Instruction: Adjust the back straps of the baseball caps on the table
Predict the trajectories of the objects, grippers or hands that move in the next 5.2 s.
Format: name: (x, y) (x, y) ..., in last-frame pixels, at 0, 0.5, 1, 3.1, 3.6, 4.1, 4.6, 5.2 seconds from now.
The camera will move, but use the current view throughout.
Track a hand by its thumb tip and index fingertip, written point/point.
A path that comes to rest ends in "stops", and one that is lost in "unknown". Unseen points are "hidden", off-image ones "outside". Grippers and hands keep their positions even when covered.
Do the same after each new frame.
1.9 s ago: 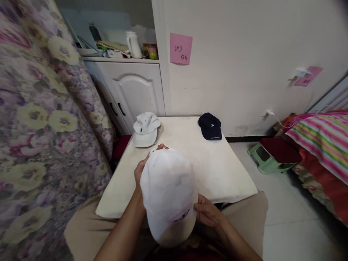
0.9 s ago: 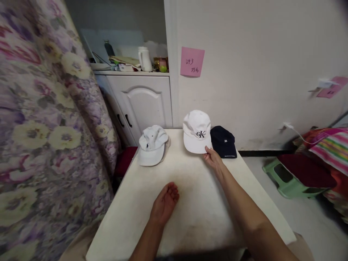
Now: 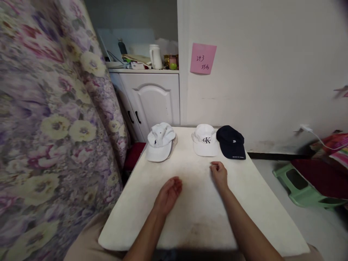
pale blue Polo baseball cap: (160, 141) (160, 141) (160, 139) outside outside outside outside outside
left hand: (173, 180)/(174, 177) (149, 158)/(152, 157) (149, 152)/(151, 151) unknown
right hand: (213, 165)/(212, 163) (210, 164)/(210, 164) (210, 163)/(210, 163) outside/(242, 246) outside outside/(215, 245) (218, 254)/(213, 236) (210, 260)/(210, 256)

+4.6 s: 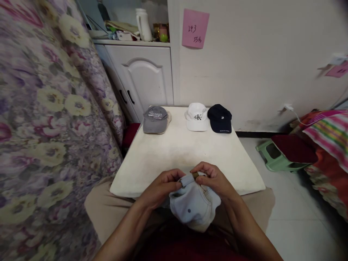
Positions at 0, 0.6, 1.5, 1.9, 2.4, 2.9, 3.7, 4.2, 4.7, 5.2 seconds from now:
pale blue Polo baseball cap: (194, 203) (194, 206) (193, 207) (192, 207) (189, 208) (188, 207) (189, 207) (190, 206) stops
left hand: (184, 186)/(187, 183) (186, 184)/(186, 173) (187, 189)/(187, 186) (189, 187)/(186, 188) (188, 182)/(183, 184) (189, 181)/(185, 183) (186, 189)/(184, 186) (182, 187)/(181, 188) (184, 187)/(183, 188) (182, 189)/(182, 192)
right hand: (195, 180)/(192, 173) (189, 184)/(188, 181) (196, 187)/(196, 183) (193, 186)/(191, 182) (190, 187)/(185, 185) (188, 184)/(185, 181) (191, 185)/(190, 182) (194, 182)/(196, 184) (194, 186)/(193, 186) (198, 175)/(199, 178)

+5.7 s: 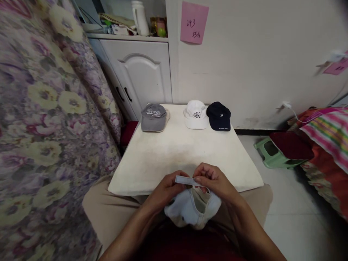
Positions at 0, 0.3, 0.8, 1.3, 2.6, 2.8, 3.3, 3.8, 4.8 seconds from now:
left hand: (189, 186)/(190, 184) (189, 188)/(192, 180) (190, 186)/(192, 178) (190, 188)/(190, 180) (189, 187)/(186, 177) (191, 190)/(188, 179) (186, 189)/(183, 190) stops
right hand: (195, 179)/(196, 179) (192, 183)/(195, 183) (191, 186)/(195, 185) (194, 187)/(196, 191) (192, 179)/(195, 180) (187, 185)/(189, 185) (185, 184)/(187, 187) (190, 181)/(193, 185) (191, 181)/(193, 185)

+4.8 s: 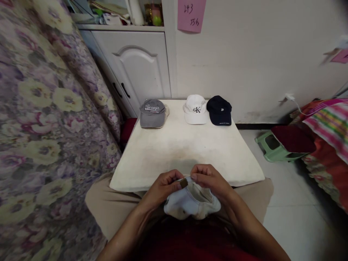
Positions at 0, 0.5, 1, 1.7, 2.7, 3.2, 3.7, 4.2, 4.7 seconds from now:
pale blue Polo baseball cap: (192, 200) (193, 200) (194, 201) (194, 201) (194, 201) (197, 201) stops
left hand: (185, 183)/(183, 184) (186, 182)/(184, 184) (188, 182)/(186, 185) (188, 182)/(187, 185) (190, 187)/(186, 181) (187, 183)/(189, 180) (185, 184)/(186, 186) (188, 188)/(188, 184) (188, 186)/(188, 182)

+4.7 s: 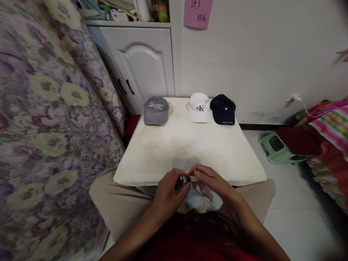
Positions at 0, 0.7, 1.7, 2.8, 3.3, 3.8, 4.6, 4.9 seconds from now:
left hand: (189, 182)/(189, 178) (191, 186)/(192, 179) (195, 186)/(190, 189) (189, 181)/(193, 185) (194, 188)/(189, 186) (195, 188)/(190, 186) (195, 185)/(192, 188) (193, 183)/(191, 188)
right hand: (193, 174)/(191, 178) (194, 178)/(196, 177) (193, 190)/(194, 179) (194, 189)/(194, 181) (197, 185)/(197, 182) (198, 186)/(200, 188) (193, 191)/(197, 184) (192, 190)/(196, 184)

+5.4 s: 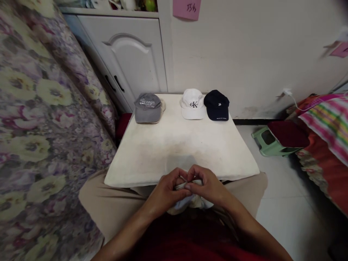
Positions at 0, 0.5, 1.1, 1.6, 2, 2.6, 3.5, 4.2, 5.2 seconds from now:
pale blue Polo baseball cap: (189, 199) (191, 195) (193, 190) (194, 177) (191, 169) (192, 160) (215, 153) (233, 143) (236, 144)
left hand: (193, 191)/(189, 183) (192, 183)/(190, 186) (189, 175)/(185, 181) (174, 144)/(176, 147) (168, 132)/(172, 130) (168, 142)/(177, 140) (190, 123)/(197, 121) (220, 133)/(219, 123) (218, 142)/(217, 141)
right hand: (187, 186)/(191, 182) (191, 178)/(193, 179) (200, 178)/(199, 178) (228, 156)/(206, 157) (205, 165)/(197, 163) (212, 164)/(205, 161) (238, 159)/(233, 159) (254, 153)/(249, 152) (238, 163)/(239, 161)

